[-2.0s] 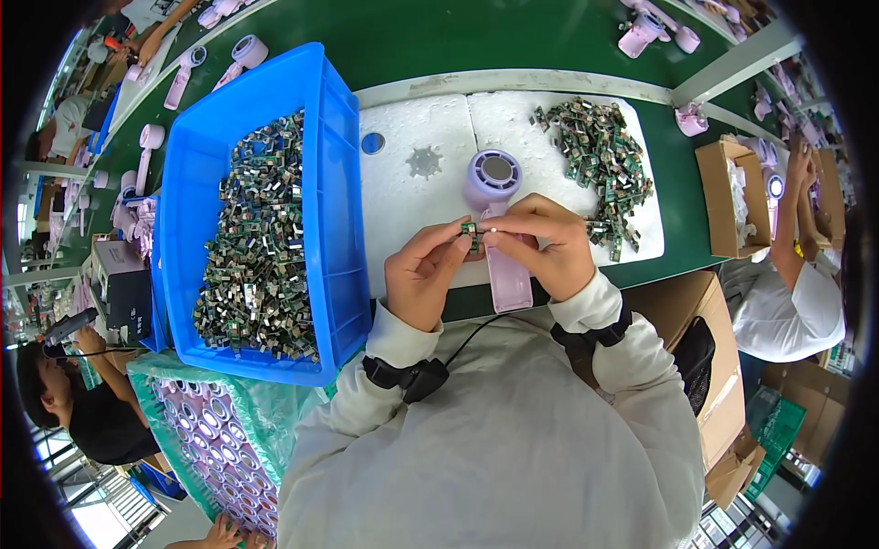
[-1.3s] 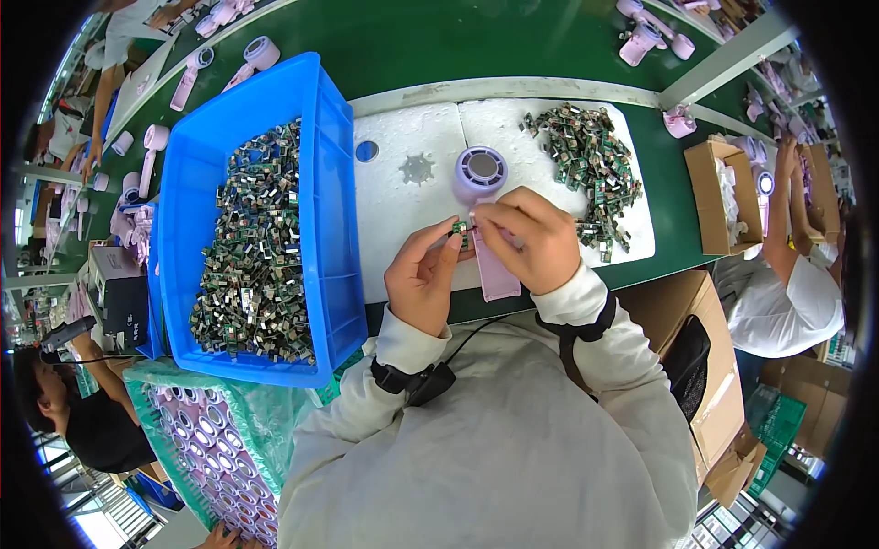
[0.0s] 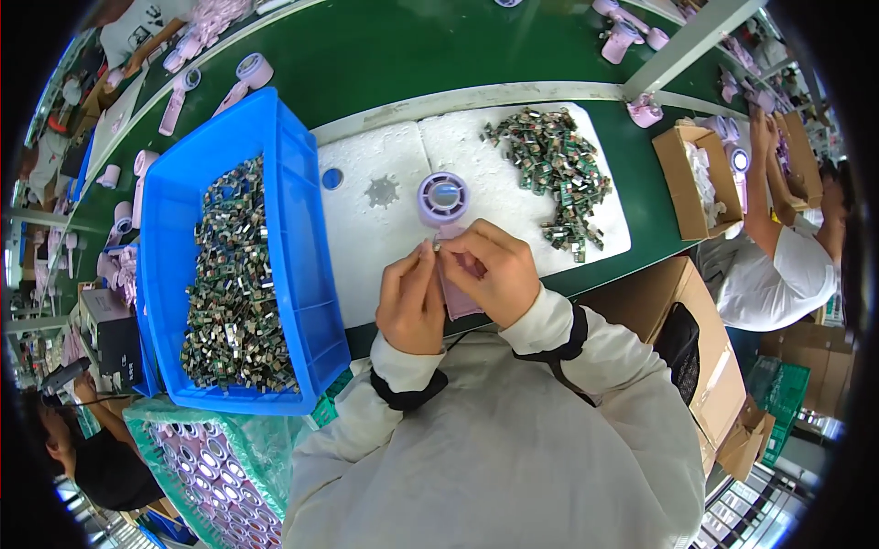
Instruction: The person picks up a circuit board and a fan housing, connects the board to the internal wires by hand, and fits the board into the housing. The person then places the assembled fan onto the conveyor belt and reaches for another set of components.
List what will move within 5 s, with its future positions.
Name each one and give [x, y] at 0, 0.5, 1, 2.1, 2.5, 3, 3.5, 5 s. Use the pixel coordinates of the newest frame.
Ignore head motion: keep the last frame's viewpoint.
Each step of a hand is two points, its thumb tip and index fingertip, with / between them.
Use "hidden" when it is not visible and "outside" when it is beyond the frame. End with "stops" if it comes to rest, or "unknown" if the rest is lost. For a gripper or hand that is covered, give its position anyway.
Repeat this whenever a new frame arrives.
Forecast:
pink handheld fan housing: [449, 236] [458, 59] [457, 9] stops
pink handheld fan housing: hidden outside outside [449, 10] [459, 227] [452, 229] [454, 233] [462, 249]
small green circuit board: hidden hidden [493, 245] [480, 226] [428, 264] [433, 281] [438, 296] [429, 259]
left hand: [433, 269]/[428, 243] [547, 256]/[552, 229] [484, 258]/[491, 239] [479, 232]/[479, 209] [424, 283]/[418, 261] [443, 291]/[432, 270] [451, 301]/[442, 282] [426, 271]/[424, 244]
right hand: [447, 258]/[448, 246] [453, 41]/[452, 46] [495, 6]/outside [478, 30]/[464, 14] [493, 246]/[471, 211] [453, 254]/[435, 234] [442, 254]/[441, 242] [453, 266]/[451, 252]

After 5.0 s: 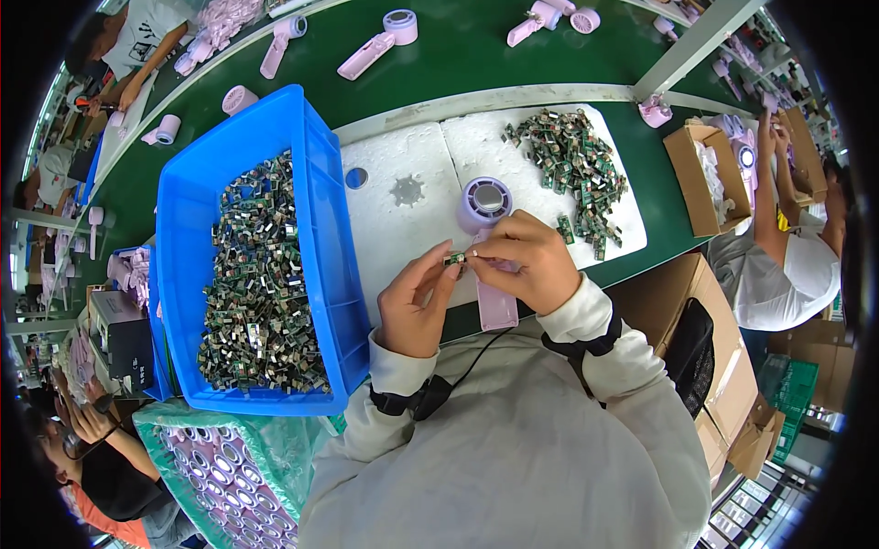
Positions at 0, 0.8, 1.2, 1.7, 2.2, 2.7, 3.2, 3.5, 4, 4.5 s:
pink handheld fan housing: [492, 247] [484, 246] [482, 244] [495, 250] [504, 236] [543, 41] [542, 37] [542, 34] stops
pink handheld fan housing: [382, 41] [382, 41] [382, 41] [382, 41] [382, 41] [382, 41] [382, 41] outside [420, 82] [480, 235]
small green circuit board: [455, 259] [457, 261] [456, 258] [472, 268] [467, 246] hidden hidden hidden hidden hidden
small green circuit board: hidden hidden hidden hidden hidden hidden hidden hidden [422, 266] [463, 296]
left hand: [452, 272]/[450, 245] [457, 276]/[455, 253] [454, 273]/[452, 251] [461, 282]/[463, 261] [462, 271]/[463, 246] [568, 268]/[572, 241] [565, 260]/[575, 243] [526, 251]/[537, 229] [422, 281]/[414, 261] [458, 305]/[456, 282]
right hand: [480, 266]/[478, 251] [481, 272]/[478, 257] [490, 274]/[479, 261] [497, 266]/[492, 256] [481, 259]/[482, 249] [547, 33]/[545, 37] [489, 18]/[492, 5] [487, 26]/[495, 9] [462, 105]/[460, 75] [486, 263]/[464, 233]

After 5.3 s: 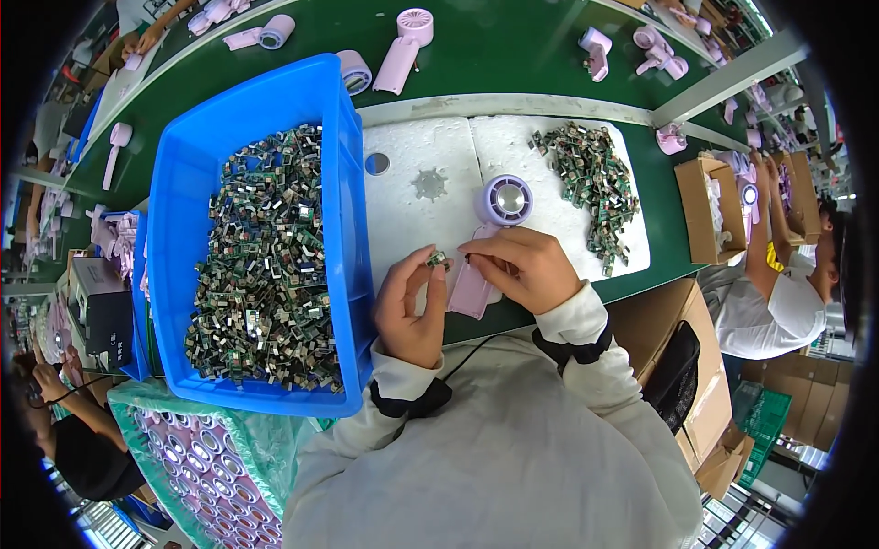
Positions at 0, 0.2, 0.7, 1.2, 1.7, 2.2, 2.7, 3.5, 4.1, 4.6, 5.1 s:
pink handheld fan housing: [488, 244] [493, 244] [492, 253] [502, 267] [503, 267] [500, 260] [501, 258] [500, 254] [500, 254] [500, 256] [630, 44]
small green circuit board: [437, 259] [456, 268] [463, 258] [481, 282] [484, 282] [472, 272] [470, 270] [472, 268] [477, 273] [477, 266] hidden
left hand: [440, 276]/[431, 250] [455, 285]/[450, 256] [454, 273]/[454, 247] [471, 295]/[478, 270] [473, 297]/[477, 274] [467, 286]/[469, 261] [465, 284]/[465, 259] [466, 282]/[466, 258] [467, 293]/[470, 264] [471, 287]/[468, 256] [578, 262]/[582, 231]
right hand: [481, 261]/[470, 248] [480, 261]/[473, 249] [483, 269]/[479, 256] [499, 285]/[497, 271] [495, 287]/[497, 276] [505, 289]/[501, 274] [497, 280]/[496, 263] [492, 277]/[490, 263] [491, 288]/[491, 271] [500, 271]/[499, 260] [599, 52]/[599, 53]

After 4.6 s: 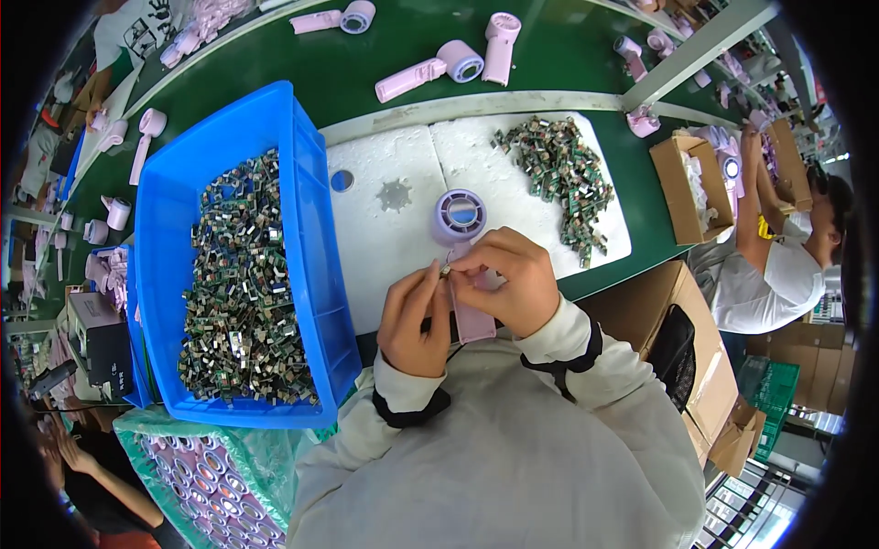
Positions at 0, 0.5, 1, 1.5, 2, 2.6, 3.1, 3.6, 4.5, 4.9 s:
pink handheld fan housing: [466, 258] [564, 24] [592, 40] stops
pink handheld fan housing: [501, 45] [501, 45] [517, 47] [571, 53] [498, 237] [481, 252] [484, 258] [484, 256] [499, 280] [501, 284]
small green circuit board: hidden hidden hidden hidden [435, 259] [421, 277] [434, 260] [429, 257] [473, 285] [473, 290]
left hand: [442, 291]/[435, 262] [553, 255]/[552, 224] [568, 239]/[568, 215] [551, 224]/[549, 211] [434, 277]/[426, 263] [420, 289]/[415, 261] [438, 275]/[431, 252] [434, 269]/[425, 251] [458, 293]/[471, 271] [454, 293]/[469, 273]
right hand: [469, 273]/[466, 262] [557, 40]/[558, 41] [509, 62]/[533, 67] [584, 63]/[567, 72] [528, 267]/[504, 255] [474, 265]/[466, 251] [475, 274]/[470, 264] [472, 272]/[471, 259] [491, 295]/[485, 284] [493, 294]/[484, 286]

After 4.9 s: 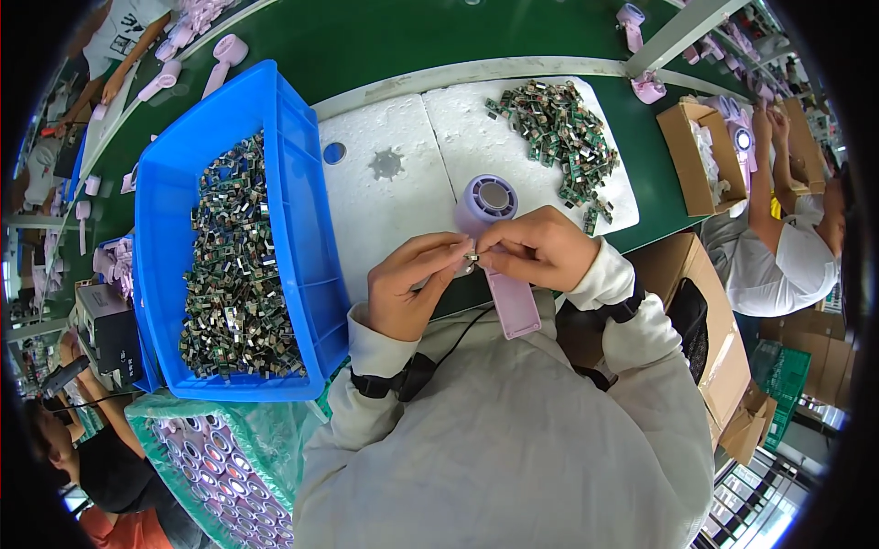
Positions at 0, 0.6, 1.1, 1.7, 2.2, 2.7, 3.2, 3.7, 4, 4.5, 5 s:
pink handheld fan housing: [500, 251] [505, 254] [486, 243] [471, 250] [468, 238] [448, 242] [466, 249] [479, 255] [475, 250] [474, 239] [467, 21]
small green circuit board: [471, 258] [471, 263] [455, 243] [446, 243] [438, 234] [433, 232] [453, 251] [467, 264] [460, 255] [447, 243] hidden
left hand: [453, 262]/[466, 240] [454, 271]/[467, 248] [452, 261]/[450, 232] [442, 263]/[437, 233] [439, 255]/[432, 224] [432, 251]/[424, 222] [444, 263]/[446, 235] [453, 274]/[461, 250] [449, 274]/[455, 249] [438, 271]/[439, 240] [537, 227]/[537, 196]
right hand: [493, 262]/[483, 254] [493, 265]/[485, 261] [480, 246]/[475, 233] [467, 256]/[465, 242] [461, 244]/[455, 227] [464, 257]/[449, 244] [480, 252]/[472, 239] [492, 261]/[487, 251] [478, 264]/[475, 254] [463, 255]/[463, 242] [466, 23]/[466, 26]

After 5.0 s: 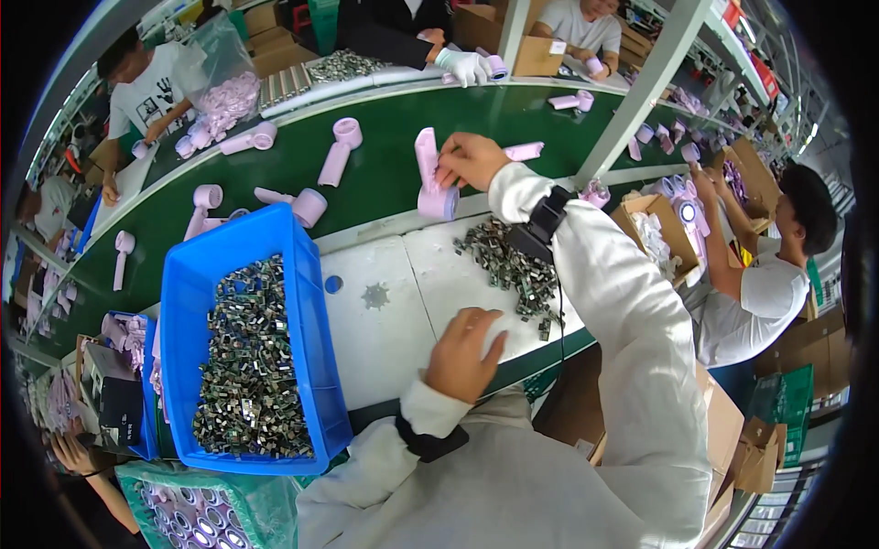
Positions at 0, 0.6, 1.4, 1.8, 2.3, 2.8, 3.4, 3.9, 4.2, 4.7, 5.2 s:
pink handheld fan housing: [434, 178] [447, 127] stops
pink handheld fan housing: [339, 150] [339, 150] [392, 133] [450, 316] [459, 340] [454, 338] [455, 338] [459, 345] [462, 349] [454, 341] [453, 341]
small green circuit board: hidden hidden [382, 320] [401, 339] [397, 358] [435, 376] [431, 347] [436, 357] [439, 363] [433, 356] [436, 357]
left hand: [499, 339]/[497, 314] [537, 330]/[537, 306] [395, 334]/[395, 318] [402, 354]/[399, 334] [404, 371]/[406, 349] [442, 382]/[438, 361] [427, 356]/[428, 336] [425, 366]/[432, 347] [431, 372]/[439, 354] [426, 368]/[429, 349] [430, 368]/[432, 349]
right hand: [437, 167]/[437, 169] [371, 173]/[355, 158] [402, 140]/[407, 127] [490, 363]/[487, 348] [470, 374]/[464, 353] [454, 349]/[449, 338] [449, 354]/[447, 344] [451, 361]/[450, 352] [455, 363]/[452, 354] [450, 360]/[452, 347] [450, 355]/[450, 345]

